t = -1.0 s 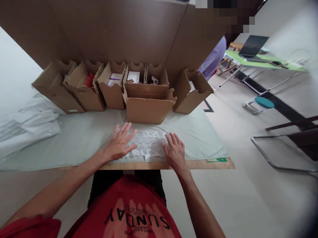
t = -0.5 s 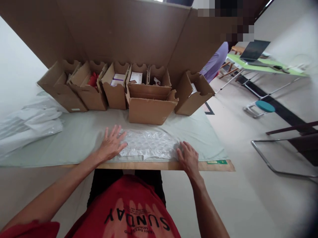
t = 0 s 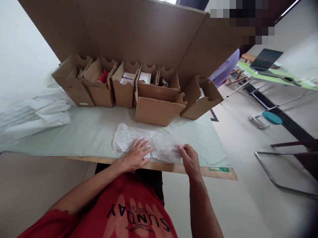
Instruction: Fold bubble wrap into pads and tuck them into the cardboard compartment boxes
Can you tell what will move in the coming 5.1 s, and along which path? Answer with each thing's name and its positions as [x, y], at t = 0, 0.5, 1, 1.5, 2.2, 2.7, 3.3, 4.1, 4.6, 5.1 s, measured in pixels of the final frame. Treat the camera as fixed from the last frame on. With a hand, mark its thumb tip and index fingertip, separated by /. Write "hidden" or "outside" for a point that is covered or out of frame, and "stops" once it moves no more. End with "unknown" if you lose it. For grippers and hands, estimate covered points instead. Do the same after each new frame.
crinkled clear plastic wrap: [148, 143] [129, 140] [135, 141] [134, 142] [137, 136] [150, 153] [194, 74] [145, 103] [144, 101] [149, 98]
left hand: [149, 159]/[152, 150] [131, 159]/[136, 157] [131, 144]/[131, 148] [123, 139]/[113, 130] [141, 143]/[138, 138] [143, 158]/[150, 151] [146, 105]/[148, 92] [142, 104]/[147, 102] [142, 102]/[147, 101] [136, 103]/[130, 89]
right hand: [178, 145]/[179, 150] [131, 134]/[133, 139] [151, 136]/[154, 137] [144, 142]/[151, 144] [139, 154]/[140, 137] [149, 168]/[146, 140] [187, 81]/[195, 63] [145, 98]/[144, 100] [147, 98]/[146, 100] [166, 85]/[161, 79]

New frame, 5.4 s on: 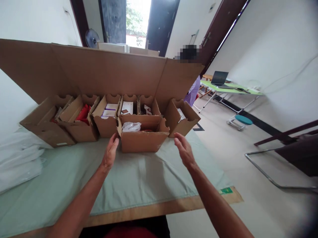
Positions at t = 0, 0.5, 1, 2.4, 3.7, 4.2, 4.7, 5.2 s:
crinkled clear plastic wrap: [131, 127] [131, 127] [112, 121] [103, 143] hidden [124, 161] [145, 152] [186, 131]
open cardboard box with orange packets: [142, 136] [143, 135] [128, 138] [121, 162] [133, 177] [132, 179] [152, 174] [188, 144]
left hand: [117, 138]/[118, 133] [117, 133]/[123, 128] [80, 141]/[95, 126] [64, 167]/[87, 146] [130, 170]/[125, 152] [117, 196]/[107, 173] [145, 216]/[134, 185] [177, 175]/[170, 147]
right hand: [175, 138]/[174, 133] [161, 138]/[157, 131] [160, 141]/[156, 127] [153, 166]/[154, 144] unknown

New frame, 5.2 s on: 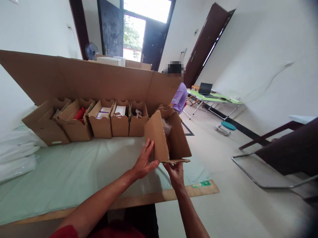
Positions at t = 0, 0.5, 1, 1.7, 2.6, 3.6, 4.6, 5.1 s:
crinkled clear plastic wrap: [166, 128] [167, 128] [157, 123] [152, 113] stops
open cardboard box with orange packets: [167, 138] [167, 140] [158, 131] [152, 118] stops
open cardboard box with dark red packets: [138, 120] [138, 120] [138, 120] [138, 120] [134, 117] [137, 154] [127, 133] [123, 135]
left hand: [158, 162]/[153, 141] [155, 161]/[153, 141] [154, 153]/[149, 138] [146, 157]/[145, 146] [126, 183]/[131, 177] [119, 167]/[116, 152] [115, 150]/[108, 135] [26, 157]/[22, 147]
right hand: [164, 161]/[170, 153] [162, 160]/[167, 156] [159, 147]/[162, 143] [149, 143]/[150, 134] [140, 121]/[137, 121] [151, 175]/[155, 162] [138, 144]/[141, 141] [153, 167]/[158, 159]

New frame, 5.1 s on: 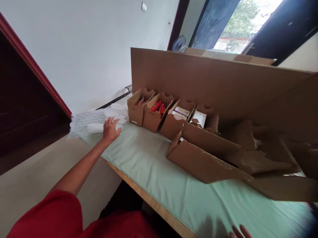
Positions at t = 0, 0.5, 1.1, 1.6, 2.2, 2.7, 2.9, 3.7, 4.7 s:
bubble wrap sheet: [102, 126] [111, 118] [177, 190] [166, 191] [159, 193] [149, 173] [149, 170] [175, 188] [201, 215]
bubble wrap sheet: hidden hidden hidden [194, 209] [205, 227] [201, 217] [204, 216] outside hidden
left hand: [120, 128]/[121, 120] [106, 111]/[105, 111] [163, 169]/[161, 162] [161, 175]/[158, 163] [163, 189]/[164, 178] [155, 167]/[152, 152] [151, 161]/[147, 149] [165, 182]/[165, 169] [174, 192]/[179, 181]

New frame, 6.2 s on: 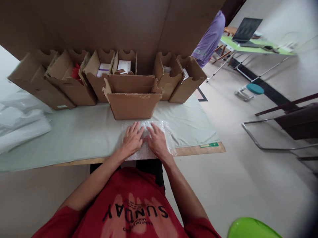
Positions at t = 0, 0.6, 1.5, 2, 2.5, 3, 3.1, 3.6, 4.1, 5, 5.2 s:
bubble wrap sheet: [146, 139] [146, 139] [141, 143] [134, 144] [136, 140] [135, 139] [135, 139] [136, 137] [136, 136] [136, 140] [137, 140]
left hand: [141, 139]/[142, 129] [125, 129]/[125, 123] [123, 143]/[121, 135] [116, 152]/[112, 141] [114, 160]/[118, 149] [119, 144]/[117, 150] [119, 144]/[117, 149] [124, 151]/[127, 141] [127, 147]/[131, 148] [120, 139]/[118, 138] [128, 142]/[127, 132]
right hand: [150, 136]/[148, 129] [168, 137]/[172, 133] [158, 126]/[158, 128] [153, 146]/[149, 138] [150, 152]/[148, 153] [150, 145]/[150, 145] [150, 143]/[151, 141] [150, 143]/[154, 134] [147, 154]/[143, 145] [150, 136]/[154, 128] [150, 136]/[153, 128]

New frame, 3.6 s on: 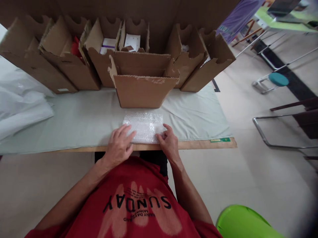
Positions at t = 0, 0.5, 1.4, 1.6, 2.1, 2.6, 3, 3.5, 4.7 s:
bubble wrap sheet: [143, 128] [143, 127] [143, 131] [144, 130] [145, 130] [154, 124] [146, 137] [139, 147] [158, 122]
left hand: [130, 141]/[134, 131] [134, 138]/[137, 138] [126, 129]/[124, 127] [135, 132]/[134, 122] [142, 138]/[144, 128] [141, 131]/[143, 131] [147, 137]/[149, 136] [138, 135]/[140, 136] [142, 124]/[140, 115]
right hand: [158, 134]/[162, 125] [155, 145]/[151, 136] [158, 127]/[163, 119] [159, 127]/[162, 119] [156, 139]/[151, 130] [160, 134]/[160, 117] [146, 129]/[146, 128] [145, 140]/[135, 142] [158, 121]/[158, 120]

